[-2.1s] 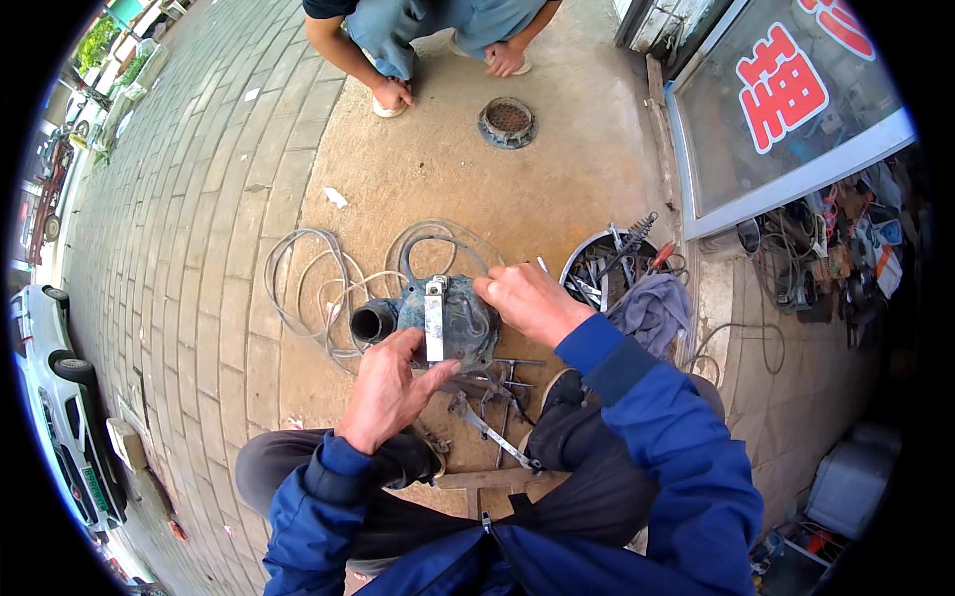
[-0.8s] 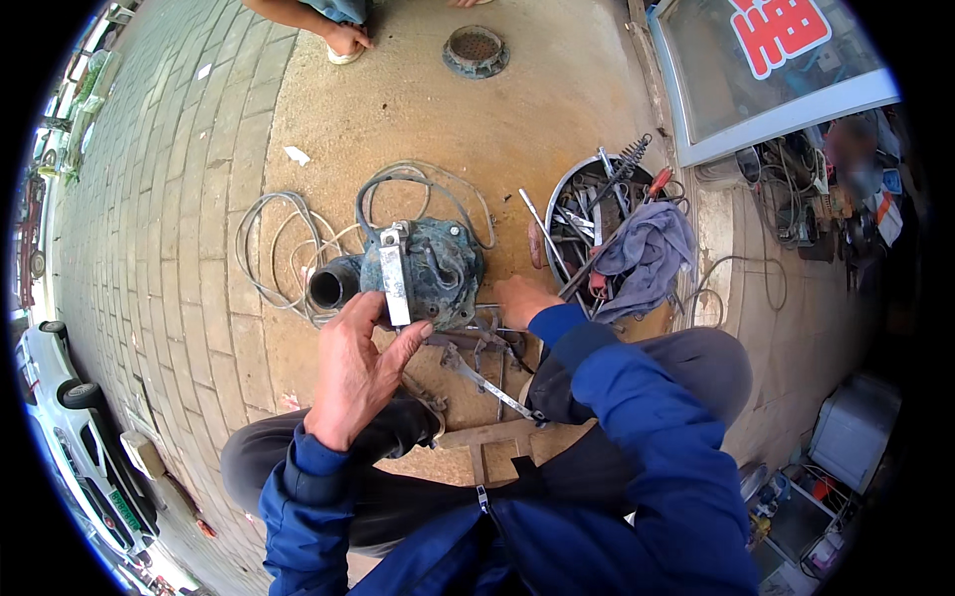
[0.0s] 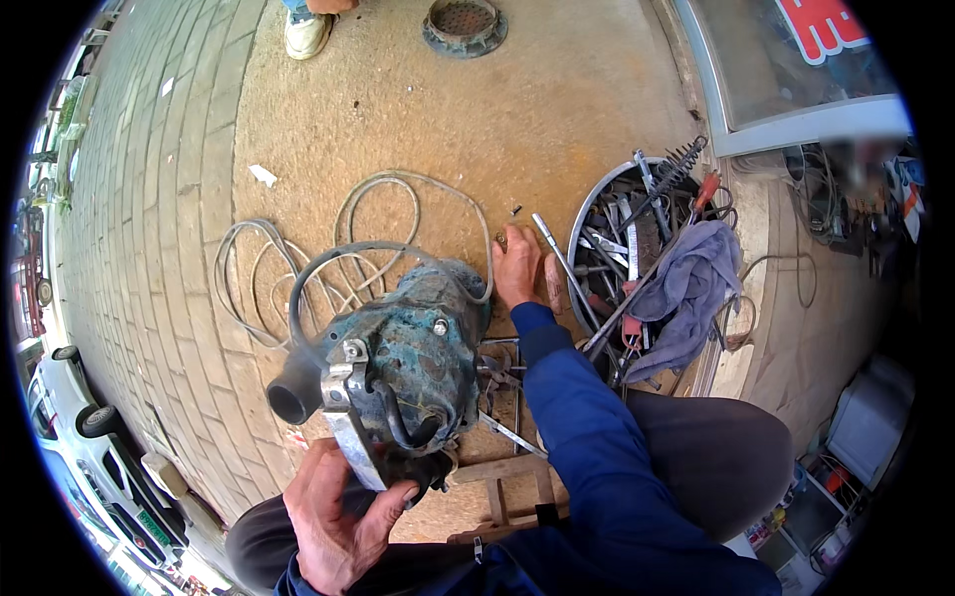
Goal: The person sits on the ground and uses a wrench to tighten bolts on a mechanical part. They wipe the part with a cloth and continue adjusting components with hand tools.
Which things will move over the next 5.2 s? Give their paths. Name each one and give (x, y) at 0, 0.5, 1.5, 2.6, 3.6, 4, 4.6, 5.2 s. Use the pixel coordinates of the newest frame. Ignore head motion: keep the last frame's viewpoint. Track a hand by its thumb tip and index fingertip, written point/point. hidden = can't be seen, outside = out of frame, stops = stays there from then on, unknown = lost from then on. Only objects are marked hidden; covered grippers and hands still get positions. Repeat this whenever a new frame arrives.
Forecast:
small steel bolt: hidden hidden hidden (361, 534) (347, 544) (377, 577) (426, 562) (374, 388)
left hand: (421, 483)/(372, 446) (394, 480)/(374, 441) (290, 537)/(284, 483) (333, 521)/(344, 506) (331, 544)/(324, 500) (354, 573)/(351, 543) (378, 544)/(386, 530) (376, 401)/(366, 387)
right hand: (494, 243)/(505, 234) (493, 245)/(499, 242) (465, 444)/(471, 423) (397, 544)/(410, 542) (380, 569)/(380, 553) (404, 593)/(386, 582) (452, 576)/(438, 579) (426, 485)/(420, 471)

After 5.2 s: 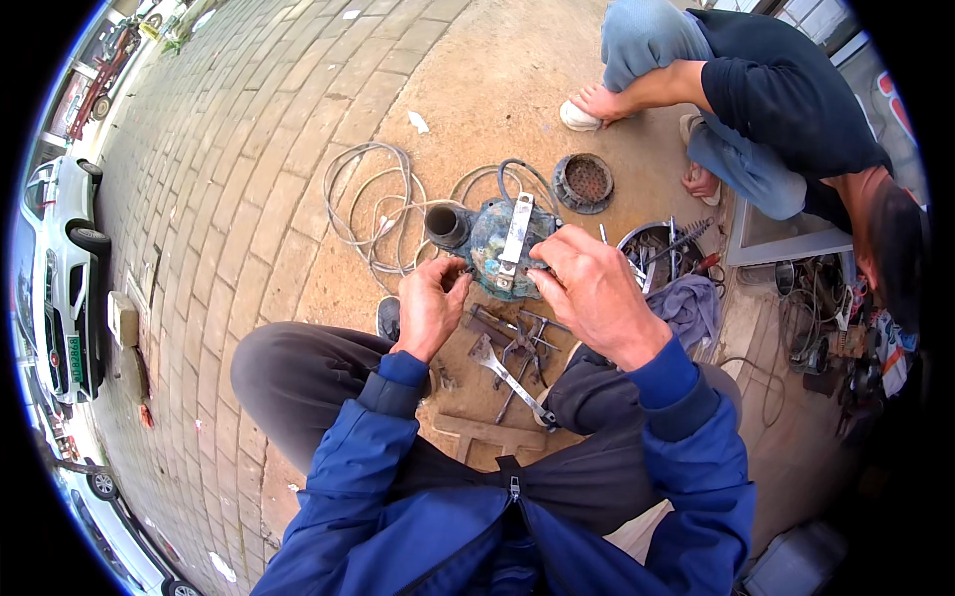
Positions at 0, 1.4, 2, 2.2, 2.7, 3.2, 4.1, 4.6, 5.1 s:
left hand: (464, 278)/(459, 268) (457, 272)/(453, 266) (458, 271)/(451, 265) (464, 272)/(456, 265) (447, 269)/(441, 262) (434, 256)/(427, 252) (440, 251)/(426, 240) (441, 263)/(436, 260) (453, 274)/(446, 265)
right hand: (538, 276)/(542, 263) (554, 277)/(558, 273) (493, 274)/(506, 227) (496, 267)/(503, 235) (501, 258)/(501, 236) (479, 253)/(485, 234) (472, 247)/(481, 233) (494, 255)/(497, 236) (513, 267)/(508, 235)

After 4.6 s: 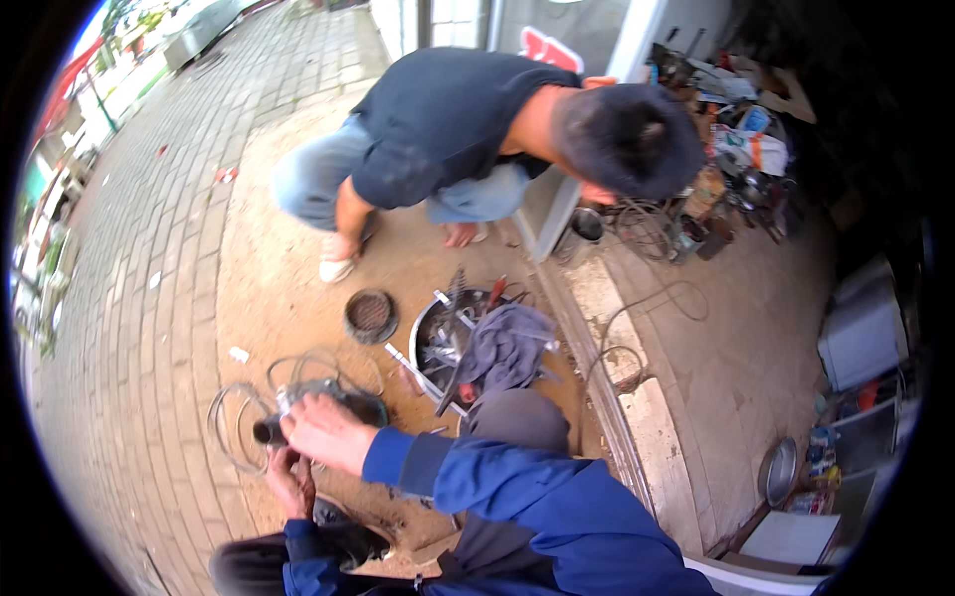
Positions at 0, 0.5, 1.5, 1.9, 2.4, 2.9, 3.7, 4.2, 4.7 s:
small dark bolt: hidden hidden hidden (396, 353) (396, 353) (396, 353) (360, 404) (313, 472) (302, 456)
left hand: (305, 452)/(301, 453) (314, 456)/(306, 453) (294, 470)/(269, 450) (217, 497)/(197, 478) (208, 490)/(206, 471) (219, 485)/(206, 471) (253, 501)/(237, 485) (321, 473)/(329, 463) (314, 463)/(318, 452)
right hand: (309, 432)/(302, 419) (320, 434)/(302, 415) (312, 385)/(308, 367) (412, 413)/(415, 414) (403, 381)/(404, 373) (407, 365)/(406, 351) (405, 436)/(407, 433) (346, 463)/(338, 454) (333, 454)/(323, 443)

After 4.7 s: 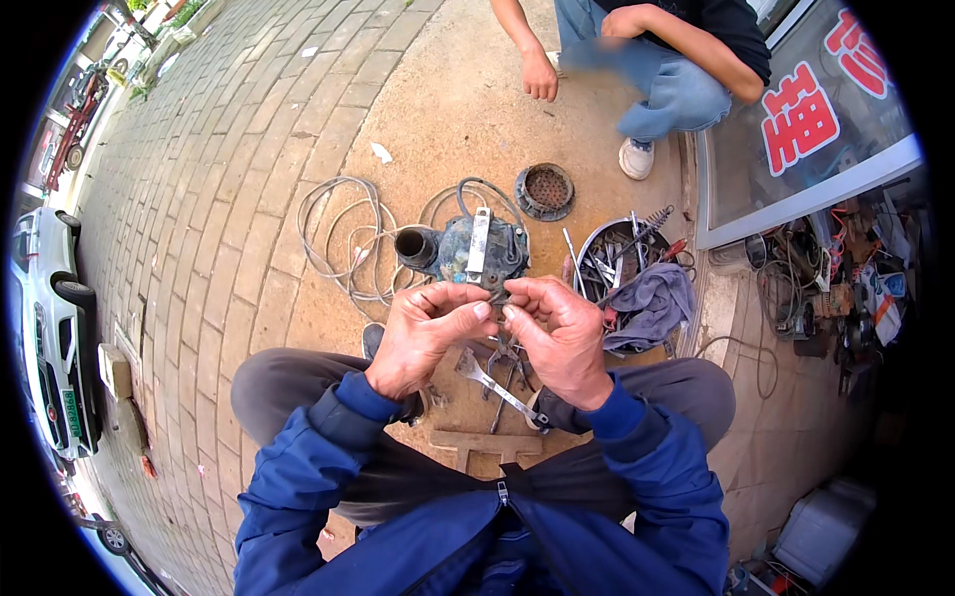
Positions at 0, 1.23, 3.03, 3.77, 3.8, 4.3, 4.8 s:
small dark bolt: (500, 299) (502, 334) (514, 298) hidden hidden hidden (508, 297)
left hand: (479, 309)/(486, 298) (494, 340)/(502, 326) (432, 263)/(446, 250) (471, 261)/(479, 248) (472, 261)/(480, 248) (474, 263)/(481, 247) (479, 292)/(443, 231)
right hand: (509, 311)/(507, 293) (506, 338)/(499, 328) (523, 298)/(528, 296) (525, 296)/(532, 294) (525, 296)/(532, 293) (521, 299)/(531, 294) (513, 299)/(524, 296)

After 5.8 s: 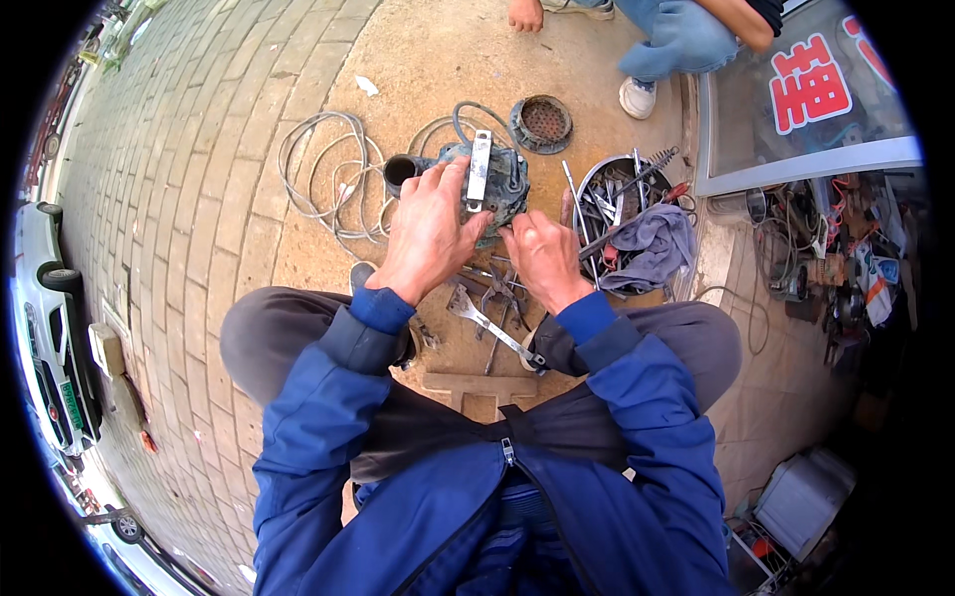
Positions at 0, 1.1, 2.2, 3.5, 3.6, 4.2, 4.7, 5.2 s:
small metal spanner: hidden hidden (571, 196) (476, 144) hidden hidden hidden hidden
left hand: (482, 216)/(461, 157) (462, 226)/(446, 175) (484, 250)/(453, 199) (500, 238)/(484, 214) (506, 241)/(486, 213) (498, 246)/(483, 196) (403, 140)/(386, 111) (386, 150)/(366, 106)
right hand: (505, 237)/(519, 232) (501, 266)/(511, 261) (569, 203)/(572, 198) (479, 146)/(481, 140) (478, 146)/(479, 140) (469, 142)/(473, 138) (451, 152)/(456, 128) (457, 152)/(463, 141)

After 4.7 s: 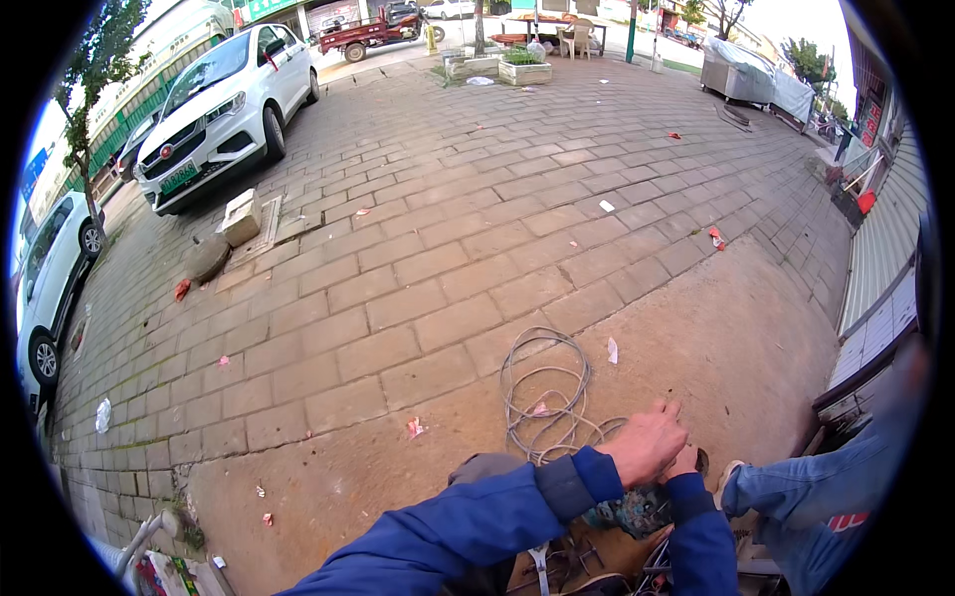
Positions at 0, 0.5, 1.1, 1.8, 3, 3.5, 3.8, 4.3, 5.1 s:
small metal spanner: hidden hidden hidden hidden hidden (673, 534) (572, 568) hidden hidden
left hand: (664, 456)/(669, 432) (659, 458)/(667, 423) (653, 455)/(668, 420) (658, 451)/(671, 418) (667, 445)/(675, 411) (667, 450)/(677, 416) (648, 447)/(658, 413) (637, 449)/(652, 417) (655, 469)/(675, 440)
right hand: (641, 456)/(654, 442) (645, 459)/(652, 454) (642, 459)/(646, 450) (645, 460)/(652, 453) (654, 455)/(652, 450) (664, 539)/(660, 550) (562, 573)/(569, 575) (590, 556)/(593, 556) (600, 556)/(602, 561)

